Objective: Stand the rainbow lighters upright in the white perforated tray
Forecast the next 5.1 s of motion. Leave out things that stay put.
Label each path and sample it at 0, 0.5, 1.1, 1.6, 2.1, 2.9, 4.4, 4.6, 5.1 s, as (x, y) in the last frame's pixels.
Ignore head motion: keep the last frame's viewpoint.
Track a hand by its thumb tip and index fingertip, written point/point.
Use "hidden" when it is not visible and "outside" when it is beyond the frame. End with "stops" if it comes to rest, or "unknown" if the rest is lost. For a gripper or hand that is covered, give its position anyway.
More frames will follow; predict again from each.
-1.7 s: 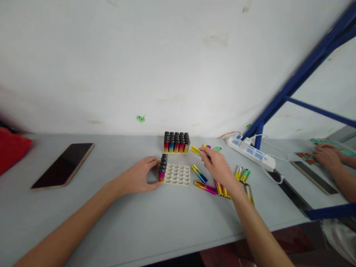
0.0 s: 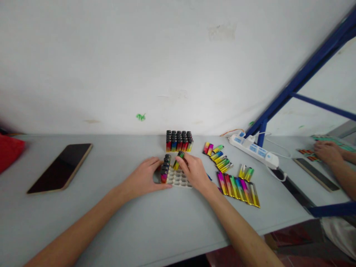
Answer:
green and gold lighter: (223, 164) (223, 164) (222, 159) (220, 154) (211, 157) (194, 162) (174, 164) stops
right hand: (175, 158)/(180, 166) (170, 165)/(174, 166) (211, 154)/(215, 151) (217, 158)/(219, 149) unknown

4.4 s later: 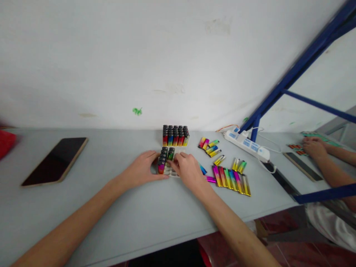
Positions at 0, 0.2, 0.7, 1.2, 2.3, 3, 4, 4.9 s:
magenta and gold lighter: (210, 179) (210, 179) (205, 177) (210, 154) (189, 153) (179, 158) (170, 159) (170, 159)
silver and gold lighter: (246, 185) (246, 185) (246, 185) (246, 185) (246, 185) (246, 185) (246, 185) (252, 174)
right hand: (167, 161)/(173, 164) (172, 157)/(177, 163) (215, 182)/(213, 177) (216, 152)/(215, 147) (181, 149)/(187, 160) (173, 155)/(178, 162) (203, 152)/(201, 156) (248, 161)/(247, 162)

